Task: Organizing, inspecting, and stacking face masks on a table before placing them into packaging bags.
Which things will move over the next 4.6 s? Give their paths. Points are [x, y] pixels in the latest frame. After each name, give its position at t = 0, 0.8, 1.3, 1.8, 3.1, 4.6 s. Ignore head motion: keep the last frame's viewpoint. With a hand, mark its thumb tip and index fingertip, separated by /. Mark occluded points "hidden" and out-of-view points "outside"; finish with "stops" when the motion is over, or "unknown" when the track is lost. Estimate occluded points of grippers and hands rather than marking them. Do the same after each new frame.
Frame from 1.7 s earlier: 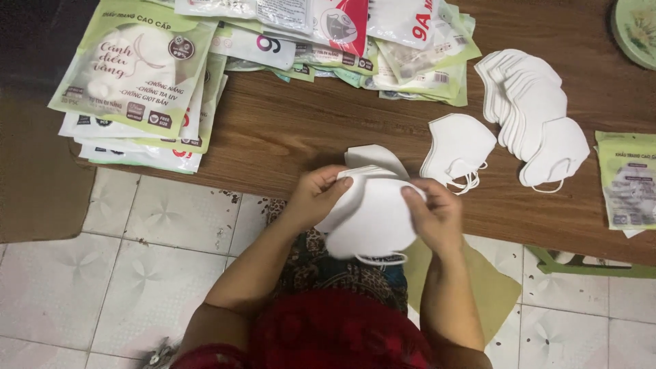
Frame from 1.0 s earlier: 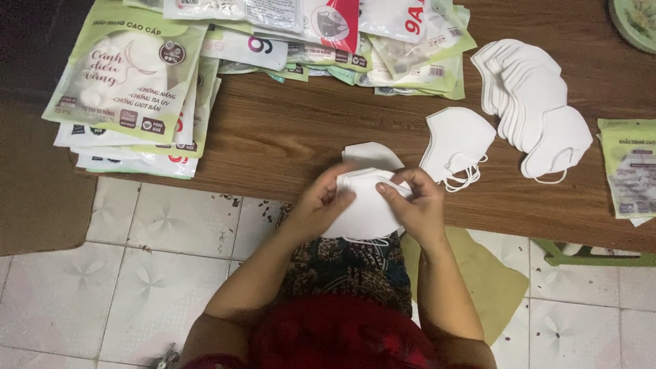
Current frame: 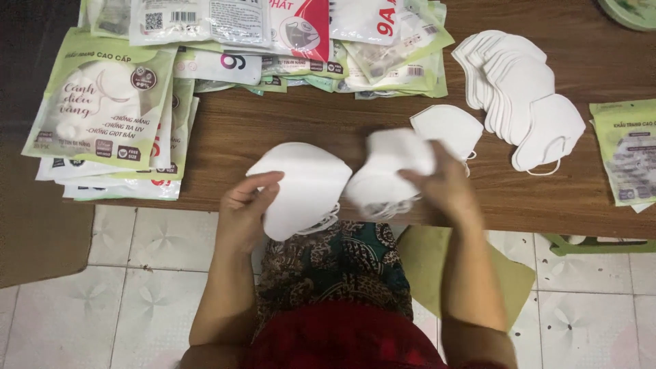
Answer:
bundle of white face masks: [299, 188] [335, 193] [330, 187] [330, 186] [339, 193] [342, 193]
stack of white face masks: [390, 172] [424, 153] stops
white folded face mask: hidden hidden [420, 171] [362, 227] hidden hidden
left hand: [274, 187]/[276, 177] [320, 192]/[326, 185] [319, 185]/[324, 178] [319, 180]/[337, 182] [322, 182]/[325, 183] [315, 181]/[321, 184]
right hand: [397, 174]/[419, 146] [456, 139]/[465, 125] [448, 161]/[454, 153] [386, 194]/[388, 191] [464, 176]/[472, 169] [438, 153]/[465, 127]

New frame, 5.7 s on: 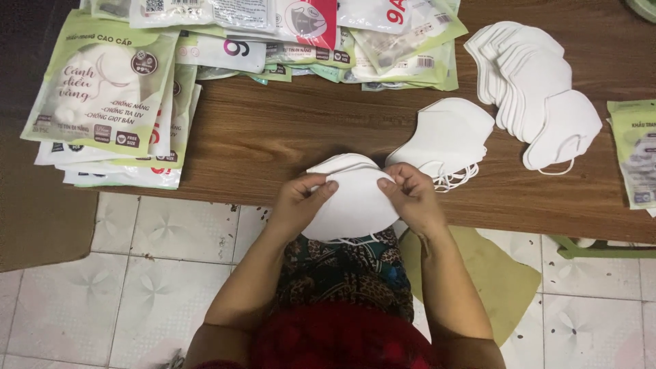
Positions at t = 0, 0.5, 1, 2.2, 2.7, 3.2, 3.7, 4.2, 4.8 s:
bundle of white face masks: [351, 197] [349, 191] [349, 190] [345, 189] [342, 189] [333, 186] [353, 197] [349, 184] [354, 168]
white folded face mask: hidden hidden hidden hidden [439, 142] [387, 195] hidden hidden hidden
left hand: [335, 186]/[337, 186] [329, 181]/[333, 181] [327, 180]/[331, 181] [323, 180]/[326, 179] [321, 179]/[324, 180] [325, 175]/[329, 174] [333, 178]/[337, 180] [333, 171]/[335, 168] [344, 143]/[341, 142]
right hand: [380, 180]/[383, 180] [450, 147]/[476, 126] [452, 149]/[473, 129] [447, 151]/[468, 133] [478, 130]/[483, 126] [418, 173]/[419, 167] [386, 181]/[388, 182] [429, 155]/[438, 146] [445, 144]/[470, 118]

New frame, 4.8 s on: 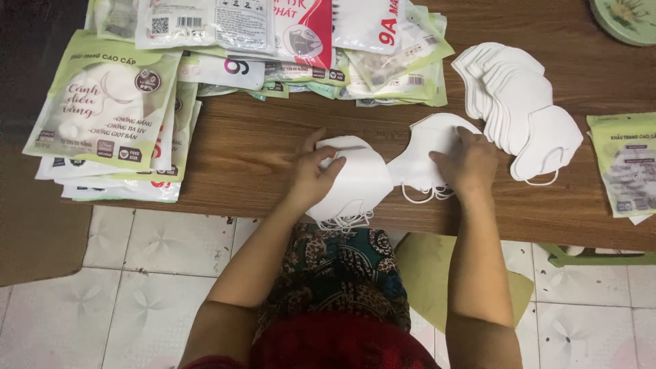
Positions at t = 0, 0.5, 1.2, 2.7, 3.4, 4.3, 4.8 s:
bundle of white face masks: [351, 182] [351, 188] [353, 196] [357, 193] stops
left hand: [341, 159]/[338, 157] [333, 166]/[340, 164] [341, 172]/[345, 171] [343, 166]/[345, 168] [339, 168]/[342, 164] [331, 168]/[332, 167] [337, 169]/[338, 161]
right hand: [437, 158]/[460, 134] [435, 156]/[447, 149] [375, 193]/[383, 170] [431, 153]/[465, 128] [436, 151]/[462, 127] [384, 170]/[385, 165] [443, 148]/[466, 129]

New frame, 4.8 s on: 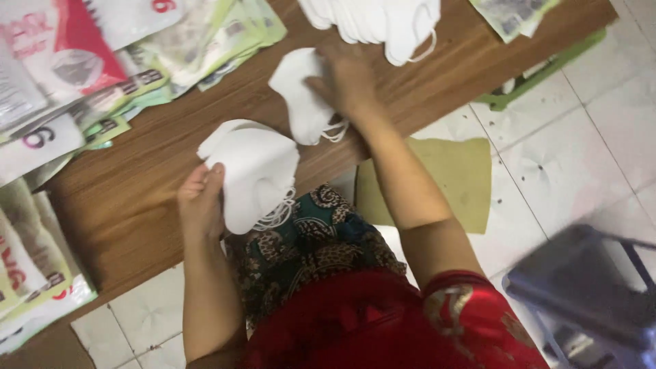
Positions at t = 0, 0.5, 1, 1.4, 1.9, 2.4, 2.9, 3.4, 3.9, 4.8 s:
bundle of white face masks: [256, 176] [256, 175] [255, 175] [245, 184] [258, 178] [259, 179] [259, 182] stops
white folded face mask: hidden [301, 89] [292, 94] [279, 145] hidden hidden hidden hidden hidden hidden
left hand: [218, 169]/[219, 160] [219, 166]/[224, 161] [220, 168]/[224, 162] [221, 169]/[228, 168] [223, 173]/[228, 168] [223, 172]/[227, 170] [225, 172]/[228, 172] [230, 174]/[233, 165] [229, 175]/[231, 170] [230, 174]/[231, 170]
right hand: [311, 83]/[319, 50] [311, 89]/[319, 45] [305, 69]/[309, 60] [290, 117]/[297, 108] [270, 150]/[278, 142] [316, 79]/[324, 56] [321, 86]/[325, 66] [337, 68]/[341, 53] [272, 154]/[280, 146] [322, 85]/[335, 54]

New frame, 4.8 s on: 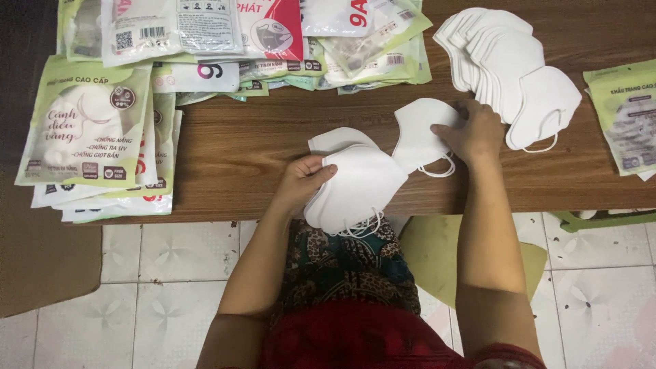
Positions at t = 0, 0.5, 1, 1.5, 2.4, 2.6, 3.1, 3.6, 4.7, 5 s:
bundle of white face masks: [354, 189] [354, 187] [350, 187] [357, 185] [359, 184] [357, 185] [300, 174] [305, 181] [324, 198] [322, 198]
stack of white face masks: [336, 138] [336, 138] [336, 138] [336, 138] [336, 138] [336, 138] [336, 138] [390, 142] [425, 138] [425, 138]
white folded face mask: [422, 133] [429, 130] [426, 163] hidden hidden hidden hidden hidden hidden hidden
left hand: [334, 167]/[334, 164] [335, 167]/[333, 163] [334, 165]/[334, 162] [334, 169]/[333, 164] [334, 168]/[333, 163] [336, 172]/[334, 161] [279, 149]/[293, 145] [280, 168]/[284, 162] [305, 231]/[302, 161] [319, 210]/[311, 155]
right hand: [439, 129]/[462, 109] [441, 125]/[455, 110] [453, 129]/[472, 118] [392, 159]/[403, 149] [408, 159]/[408, 156] [398, 162]/[400, 159] [370, 170]/[370, 163] [365, 178]/[370, 165] [348, 199]/[348, 174] [341, 200]/[342, 177]

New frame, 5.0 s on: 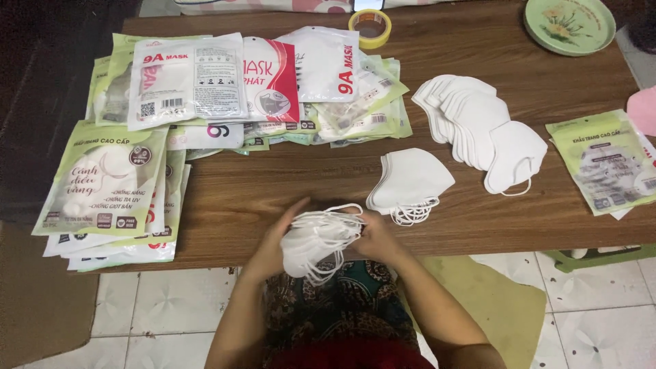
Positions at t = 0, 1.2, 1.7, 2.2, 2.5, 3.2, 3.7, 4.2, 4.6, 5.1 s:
bundle of white face masks: [318, 241] [317, 222] [316, 221] [317, 222] [321, 222] [317, 228] stops
left hand: [316, 252]/[308, 201] [330, 226]/[299, 224] [301, 210]/[296, 201] [279, 204]/[281, 184] [317, 219]/[296, 197] [290, 202]/[302, 202] stops
right hand: [336, 242]/[337, 220] [341, 236]/[345, 217] [347, 229]/[349, 209] [344, 229]/[345, 219] [338, 229]/[340, 219] [349, 238]/[345, 215] [349, 234]/[353, 206] [338, 240]/[340, 225] [342, 236]/[342, 217] [338, 241]/[340, 222]

